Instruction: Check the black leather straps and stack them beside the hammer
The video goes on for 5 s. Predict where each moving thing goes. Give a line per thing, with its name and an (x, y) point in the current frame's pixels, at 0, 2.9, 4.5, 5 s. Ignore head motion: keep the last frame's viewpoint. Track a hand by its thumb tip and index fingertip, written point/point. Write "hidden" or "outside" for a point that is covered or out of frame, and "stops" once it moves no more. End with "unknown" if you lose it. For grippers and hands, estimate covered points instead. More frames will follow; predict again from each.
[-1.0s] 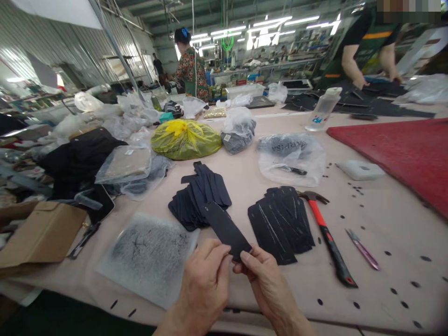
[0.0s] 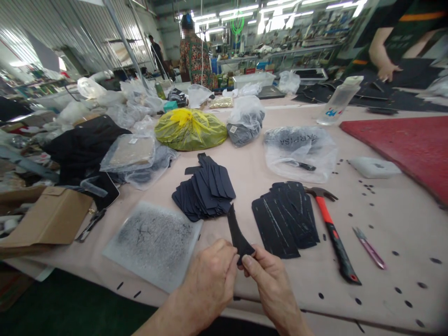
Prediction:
black leather strap: hidden (228, 180) (240, 240) hidden
left hand: (233, 258)/(241, 265) (248, 242)/(251, 248) (235, 260)/(242, 262) unknown
right hand: (244, 256)/(242, 266) (240, 190)/(237, 194) (243, 264)/(241, 263) unknown

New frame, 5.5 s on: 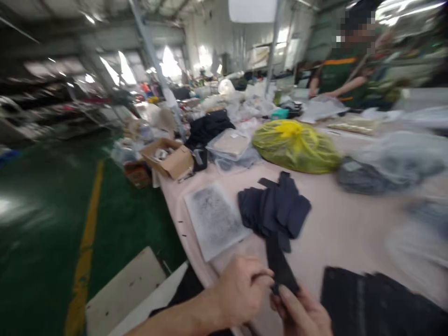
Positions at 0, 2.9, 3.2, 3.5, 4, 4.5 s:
black leather strap: hidden (255, 283) (253, 288) (257, 316) (256, 319) (257, 325)

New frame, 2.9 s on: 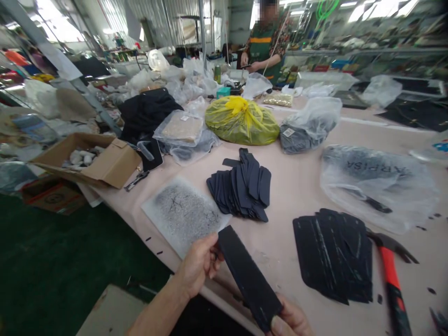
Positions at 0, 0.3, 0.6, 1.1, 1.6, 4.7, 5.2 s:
black leather strap: (249, 278) (250, 285) (261, 312) (262, 319) (264, 323) hidden hidden
black leather strap: (265, 185) (265, 185) (265, 185) (265, 185) (265, 185) (287, 191) (286, 223)
left hand: (216, 233)/(222, 248) (232, 242)/(229, 260) (241, 256)/(239, 271) (238, 271)/(247, 276) (242, 280)/(251, 286) unknown

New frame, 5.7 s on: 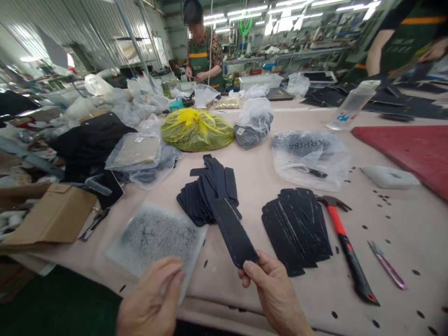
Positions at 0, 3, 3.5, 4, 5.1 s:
black leather strap: (234, 233) hidden hidden (267, 246) (279, 288)

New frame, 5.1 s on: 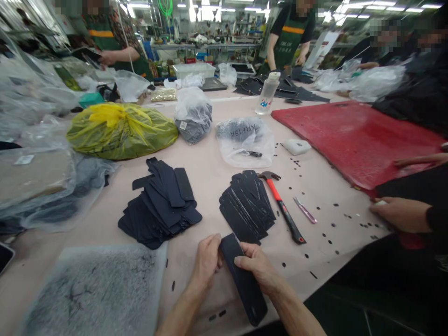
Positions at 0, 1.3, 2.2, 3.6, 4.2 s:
black leather strap: (244, 279) (240, 311) (238, 315) (233, 317) (238, 323)
left hand: (221, 234)/(223, 250) (218, 283)/(226, 283) (215, 285)/(216, 278) (207, 280)/(208, 284) (209, 296)/(218, 292)
right hand: (235, 262)/(230, 259) (230, 292)/(222, 278) (227, 294)/(218, 277) (220, 299)/(216, 295) (222, 296)/(223, 305)

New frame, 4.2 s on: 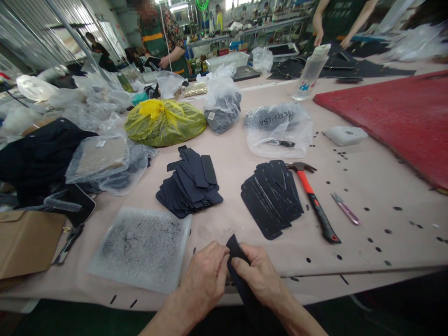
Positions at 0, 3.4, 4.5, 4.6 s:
black leather strap: (209, 169) (200, 198) (227, 261) (236, 267)
right hand: (233, 260)/(234, 268) (208, 216)/(211, 217) (231, 254)/(224, 252) (225, 248)/(220, 247)

